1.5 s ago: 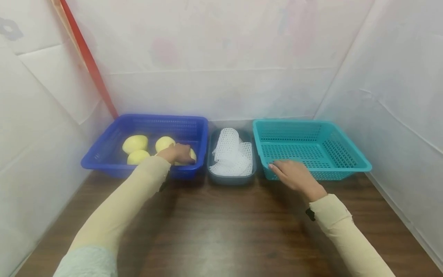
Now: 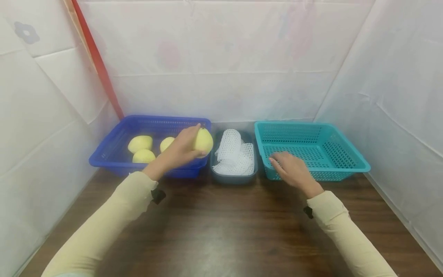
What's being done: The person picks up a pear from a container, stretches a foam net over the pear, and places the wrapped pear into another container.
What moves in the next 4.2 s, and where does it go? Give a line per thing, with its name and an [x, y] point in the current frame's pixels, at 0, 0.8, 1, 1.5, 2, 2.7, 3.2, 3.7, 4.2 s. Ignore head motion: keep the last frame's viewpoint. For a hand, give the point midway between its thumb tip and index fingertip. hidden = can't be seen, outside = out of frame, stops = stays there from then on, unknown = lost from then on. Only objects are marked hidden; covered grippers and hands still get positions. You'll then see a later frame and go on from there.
yellow pear: [203, 142] [232, 166] [232, 169] [233, 181] [234, 192] [233, 196] stops
left hand: [197, 138] [228, 165] [229, 169] [229, 181] [227, 193] [227, 197] stops
right hand: [264, 162] [225, 166] [226, 170] [228, 182] [229, 194] [228, 198] [233, 180] [233, 139] [227, 128]

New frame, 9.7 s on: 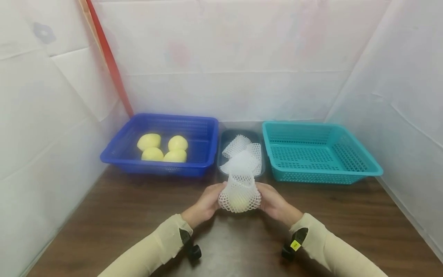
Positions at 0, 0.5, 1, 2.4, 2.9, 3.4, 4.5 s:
yellow pear: [239, 200] [239, 200] [240, 200] [241, 188] [242, 186] [239, 184] [242, 172]
white foam net: [239, 193] [240, 196] [240, 200] [241, 187] [242, 186] [239, 184] [239, 172]
left hand: [224, 186] [223, 190] [222, 191] [228, 179] stops
right hand: [240, 184] [242, 188] [243, 189] [240, 180] [236, 177] [244, 175] [233, 173]

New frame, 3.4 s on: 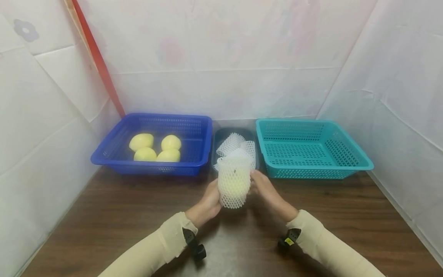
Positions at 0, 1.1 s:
yellow pear: [234, 182] [236, 171]
white foam net: [234, 182] [234, 170]
right hand: [239, 173] [228, 171]

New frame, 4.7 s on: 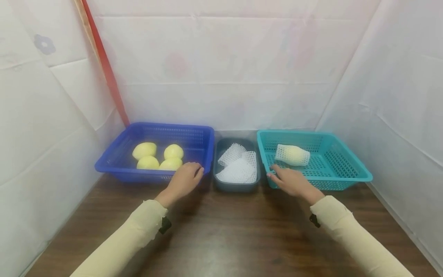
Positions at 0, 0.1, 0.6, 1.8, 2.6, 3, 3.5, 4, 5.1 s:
yellow pear: [170, 165] [170, 165] [170, 165] [176, 164] [177, 163] [176, 160] [181, 155] [199, 150] [238, 172]
left hand: [196, 172] [196, 172] [193, 166] [169, 163] [169, 163] [170, 159] [176, 153] [194, 150] [234, 174]
right hand: [263, 172] [263, 173] [264, 173] [264, 172] [264, 171] [264, 172] [264, 172] [261, 165] [232, 173]

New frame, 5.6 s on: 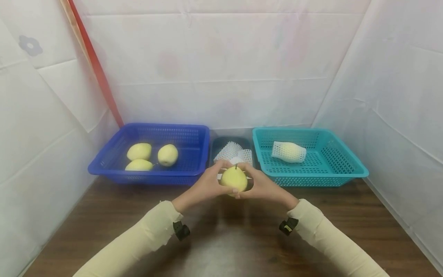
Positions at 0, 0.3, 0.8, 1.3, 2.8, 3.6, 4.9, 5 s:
yellow pear: [234, 180] [234, 185] [234, 190] [234, 196] [233, 205] stops
white foam net: [237, 162] [237, 162] [237, 162] [237, 162] [237, 162] [237, 162] [227, 172] [227, 172]
left hand: [230, 180] [230, 186] [229, 192] [229, 197] [226, 207] stops
right hand: [227, 183] [228, 188] [227, 192] [227, 198] [231, 195] [222, 160] [218, 169] [219, 167]

